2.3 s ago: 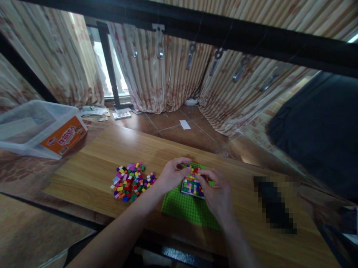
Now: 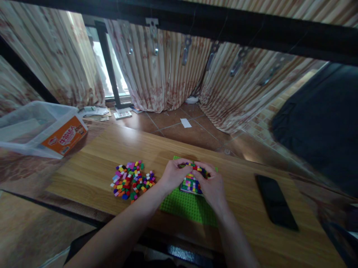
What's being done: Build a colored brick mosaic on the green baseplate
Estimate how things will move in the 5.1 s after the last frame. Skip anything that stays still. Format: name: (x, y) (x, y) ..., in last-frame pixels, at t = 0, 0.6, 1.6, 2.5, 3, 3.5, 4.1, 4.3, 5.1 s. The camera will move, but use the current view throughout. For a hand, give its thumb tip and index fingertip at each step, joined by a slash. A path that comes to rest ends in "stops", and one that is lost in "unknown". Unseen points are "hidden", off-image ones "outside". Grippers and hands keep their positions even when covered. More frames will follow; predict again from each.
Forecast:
small orange brick: hidden hidden hidden (166, 170) (186, 176) (199, 171) hidden hidden hidden
left hand: (194, 169)/(196, 167) (193, 169)/(195, 165) (146, 185)/(154, 188) (164, 173)/(166, 176) (189, 180)/(186, 177) (191, 178)/(188, 176) (184, 169)/(189, 173) (185, 171)/(189, 171) (188, 170)/(189, 171)
right hand: (194, 169)/(193, 164) (194, 170)/(194, 165) (207, 167)/(206, 165) (208, 167)/(205, 165) (187, 179)/(183, 174) (202, 173)/(200, 169) (208, 171)/(203, 169) (205, 171)/(202, 171) (209, 169)/(204, 168)

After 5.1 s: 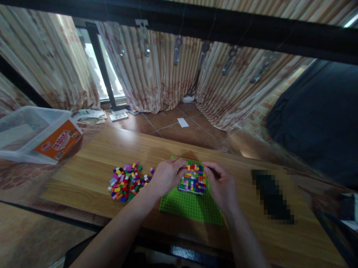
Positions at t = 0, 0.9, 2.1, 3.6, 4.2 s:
right hand: (206, 168)/(201, 166) (192, 170)/(192, 169) (194, 167)/(192, 163) (193, 170)/(192, 163) (192, 170)/(192, 163)

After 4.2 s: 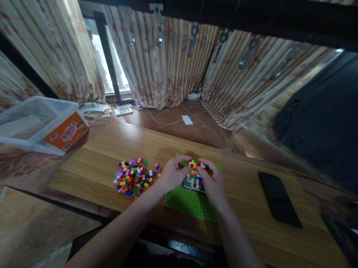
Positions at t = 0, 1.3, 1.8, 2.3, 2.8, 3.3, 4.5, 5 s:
small yellow brick: hidden (160, 176) (160, 176) (160, 176) (157, 166) hidden hidden hidden
left hand: (191, 170)/(194, 162) (192, 166)/(193, 162) (188, 162)/(190, 160) (156, 174)/(163, 175) (161, 172)/(166, 174) (189, 165)/(195, 168) (190, 164)/(193, 166) (193, 165)/(196, 160)

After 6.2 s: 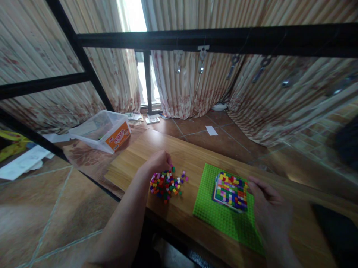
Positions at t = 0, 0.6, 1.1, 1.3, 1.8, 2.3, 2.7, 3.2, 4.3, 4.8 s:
small yellow brick: hidden (196, 162) (222, 178) (222, 179) (223, 179) (223, 179) hidden hidden hidden hidden
left hand: (169, 168)/(171, 169) (195, 163)/(197, 165) (219, 179)/(225, 181) (219, 180)/(223, 182) (220, 179)/(225, 184) (221, 175)/(223, 176) (223, 176)/(223, 177) (223, 176)/(224, 176) (183, 173)/(183, 172) (182, 172)/(187, 177)
right hand: (250, 183)/(249, 179) (250, 181)/(248, 178) (250, 180)/(246, 177) (250, 181)/(245, 177) (234, 180)/(234, 175) (233, 180)/(235, 174) (232, 181)/(233, 175) (232, 181)/(231, 175) unknown

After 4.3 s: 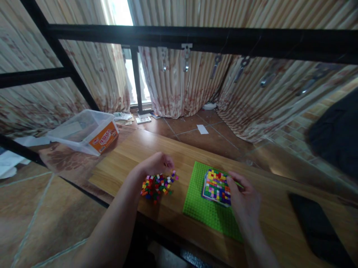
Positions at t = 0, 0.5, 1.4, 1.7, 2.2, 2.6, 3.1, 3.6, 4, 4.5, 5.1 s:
left hand: (172, 172)/(173, 172) (172, 172)/(177, 176) (207, 176)/(210, 180) (173, 174)/(176, 178) (163, 165)/(168, 168) unknown

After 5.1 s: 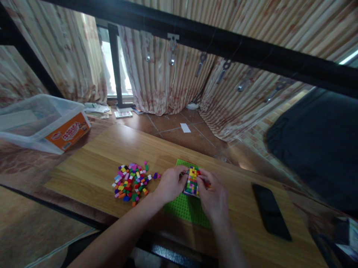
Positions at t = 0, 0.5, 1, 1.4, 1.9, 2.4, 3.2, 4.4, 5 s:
small pink brick: hidden hidden hidden hidden hidden hidden (167, 169) (188, 176) (185, 175)
left hand: (186, 176)/(191, 174) (188, 173)/(191, 171) (188, 173)/(191, 170) (188, 173)/(191, 170) (188, 174)/(191, 171) (173, 172)/(176, 172) (168, 172)/(168, 175) (190, 178)/(185, 185) (187, 178)/(184, 184)
right hand: (200, 178)/(197, 171) (204, 175)/(209, 166) (198, 174)/(205, 165) (197, 175)/(204, 166) (196, 173)/(203, 165) (196, 174)/(202, 165) (207, 173)/(208, 166) (198, 177)/(195, 176) (201, 176)/(199, 176)

